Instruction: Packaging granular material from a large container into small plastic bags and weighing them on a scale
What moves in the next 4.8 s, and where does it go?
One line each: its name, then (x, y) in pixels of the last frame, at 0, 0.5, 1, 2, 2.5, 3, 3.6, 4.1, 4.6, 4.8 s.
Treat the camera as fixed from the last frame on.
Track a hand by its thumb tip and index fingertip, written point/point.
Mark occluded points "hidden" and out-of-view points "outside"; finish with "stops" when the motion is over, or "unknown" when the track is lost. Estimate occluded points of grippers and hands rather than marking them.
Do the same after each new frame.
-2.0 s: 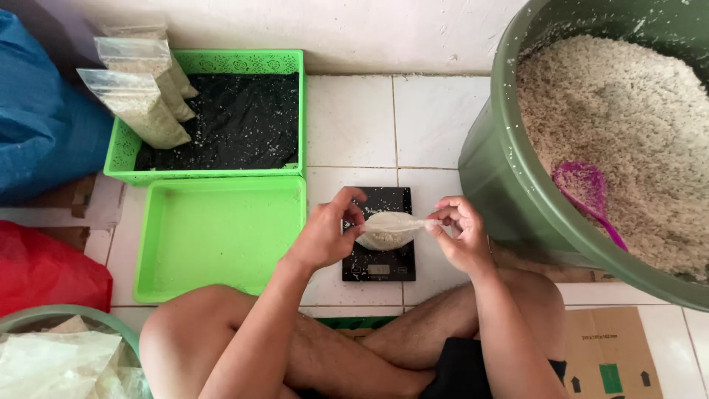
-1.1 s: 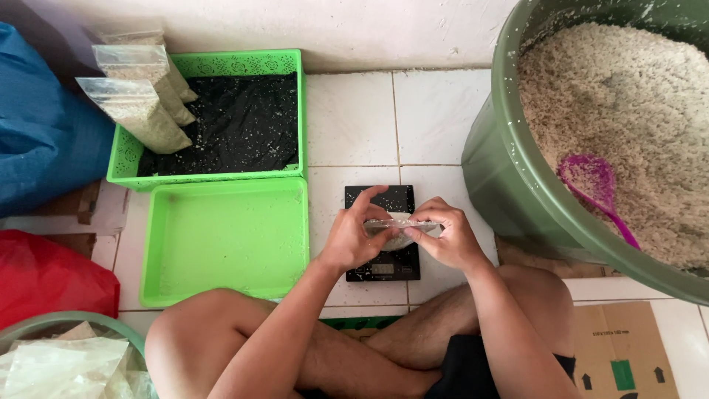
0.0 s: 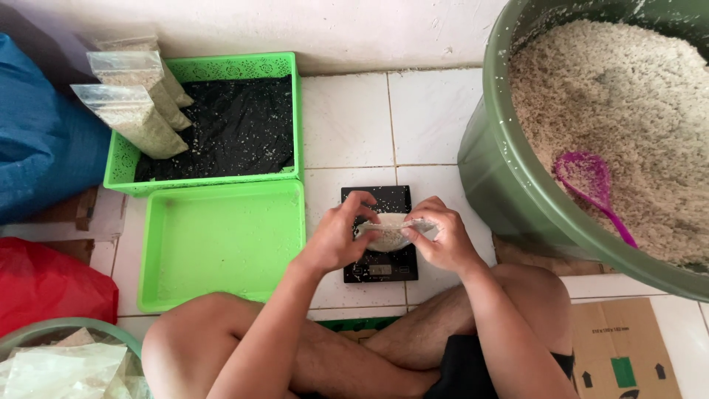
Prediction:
left hand: (371, 238)/(373, 204) (377, 231)/(372, 214) (365, 229)/(369, 215) (381, 231)/(380, 211) (374, 225)/(372, 209) (372, 225)/(369, 210) (369, 225)/(369, 212) (373, 223)/(375, 209) stops
right hand: (405, 230)/(407, 227) (409, 232)/(412, 229) (411, 230)/(413, 228) (411, 240)/(409, 226) (394, 228)/(398, 227) (390, 229)/(389, 222) (397, 232)/(385, 212) (395, 229)/(387, 210) (411, 227)/(406, 200) (409, 228)/(409, 202)

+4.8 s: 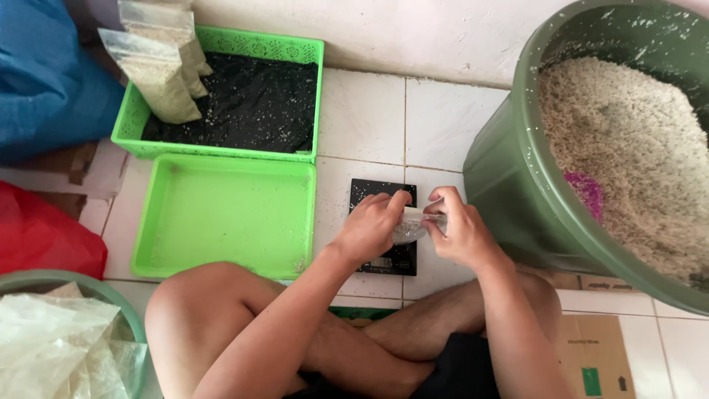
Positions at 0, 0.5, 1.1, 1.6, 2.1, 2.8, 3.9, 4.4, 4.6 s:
left hand: (401, 216)/(403, 206) (407, 220)/(412, 203) (405, 220)/(409, 201) (404, 221)/(409, 202) (404, 221)/(409, 202) (405, 222)/(409, 201) (406, 223)/(409, 202) (405, 223)/(409, 201) (404, 226)/(397, 190)
right hand: (428, 226)/(434, 201) (426, 226)/(437, 209) (450, 231)/(468, 213) (447, 229)/(464, 215) (445, 230)/(463, 215) (439, 228)/(454, 211) (453, 227)/(467, 209) (446, 231)/(462, 208) (442, 227)/(461, 204)

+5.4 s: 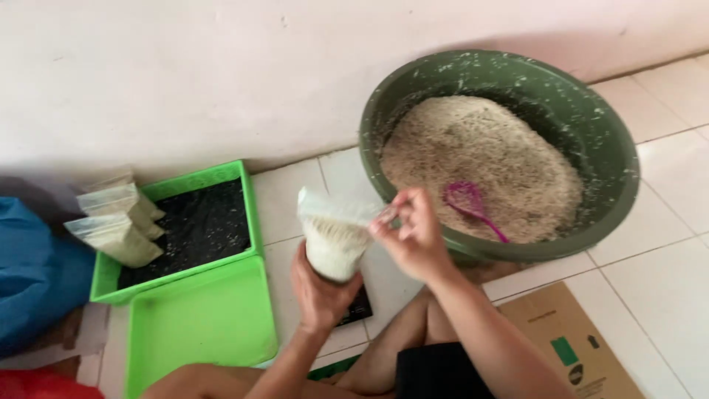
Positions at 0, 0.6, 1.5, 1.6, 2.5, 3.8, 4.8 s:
clear zip bag filled with grains: (336, 238) (435, 144) (436, 161) (436, 161) (437, 164) (440, 170) (448, 147)
left hand: (357, 274)/(306, 240) (388, 167)/(413, 107) (396, 187)/(411, 124) (397, 188)/(409, 123) (402, 190)/(409, 126) (403, 191)/(420, 128) (417, 189)/(399, 118)
right hand: (377, 226)/(395, 201) (480, 170)/(485, 172) (468, 196)/(481, 187) (475, 187)/(483, 188) (473, 182)/(480, 185) (478, 176)/(474, 143) (486, 156)/(489, 151)

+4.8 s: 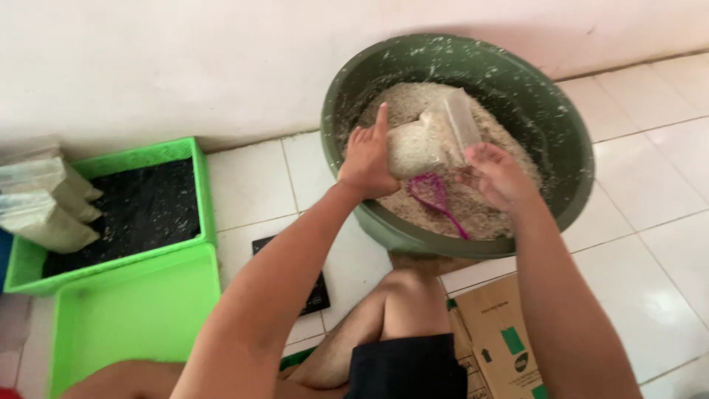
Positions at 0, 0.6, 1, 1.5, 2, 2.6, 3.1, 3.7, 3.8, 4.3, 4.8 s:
clear zip bag filled with grains: (429, 141) (476, 132) (493, 129) (492, 127) (486, 132) (490, 141) (465, 112) (439, 118) (438, 119) (488, 138) (488, 135)
left hand: (393, 183)/(380, 106) (507, 135)/(450, 104) (494, 110)/(470, 77) (504, 136)/(486, 102) (443, 93)/(424, 96) (466, 126)/(436, 98) (448, 146)/(460, 144) (430, 137)/(443, 136) (426, 134)/(440, 135) (467, 92)/(437, 90) (446, 98)/(435, 91)
right hand: (466, 154)/(469, 149) (497, 134)/(462, 154) (523, 131)/(500, 130) (533, 137)/(497, 140) (537, 139)/(506, 137) (539, 137)/(511, 142) (460, 113)/(485, 68) (469, 93)/(492, 77) (490, 108)/(479, 115) (514, 112)/(487, 121) (520, 121)/(493, 118)

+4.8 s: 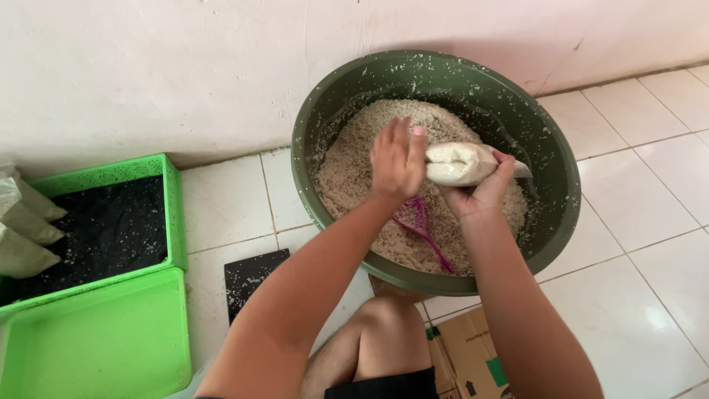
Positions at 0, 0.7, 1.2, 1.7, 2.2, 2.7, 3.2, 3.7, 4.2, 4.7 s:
clear zip bag filled with grains: (465, 164) (465, 168) (426, 155) (444, 163) (384, 136) (222, 233) (148, 349) (45, 352) outside outside
left hand: (418, 128)/(409, 118) (392, 121)/(378, 126) (409, 143)/(395, 121) (442, 236)/(417, 170) (417, 169)/(380, 135) (267, 283)/(248, 217) (114, 357)/(88, 278) (55, 330)/(74, 282) outside outside
right hand: (497, 151)/(471, 145) (491, 150)/(480, 145) (407, 184)/(453, 128) (414, 150)/(461, 151) (441, 145)/(463, 139) (268, 325)/(270, 234) (206, 369)/(211, 331) (211, 373)/(225, 309) (224, 351)/(235, 300) (226, 338)/(239, 292)

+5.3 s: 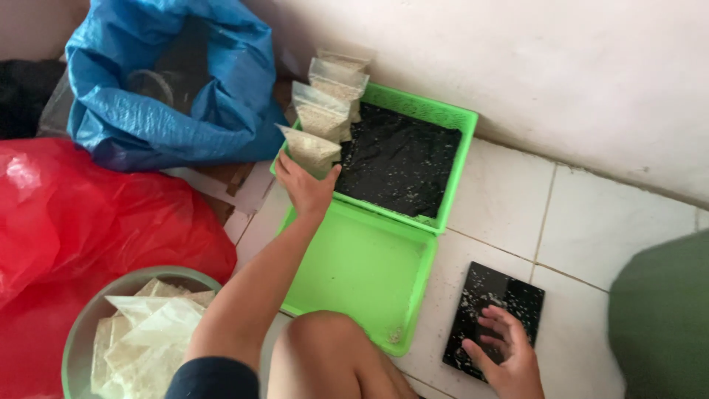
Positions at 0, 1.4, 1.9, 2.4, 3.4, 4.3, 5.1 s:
clear zip bag filled with grains: (310, 153) (329, 157) stops
clear zip bag with white powder: (161, 341) hidden hidden hidden (221, 319) (408, 276) (534, 307)
left hand: (338, 167)/(286, 148) outside outside outside (250, 348)/(182, 324) (475, 333)/(437, 274) (565, 344)/(551, 254)
right hand: (467, 347)/(489, 312) outside outside outside (507, 338)/(508, 324) (541, 369)/(550, 336) (499, 367)/(573, 293)

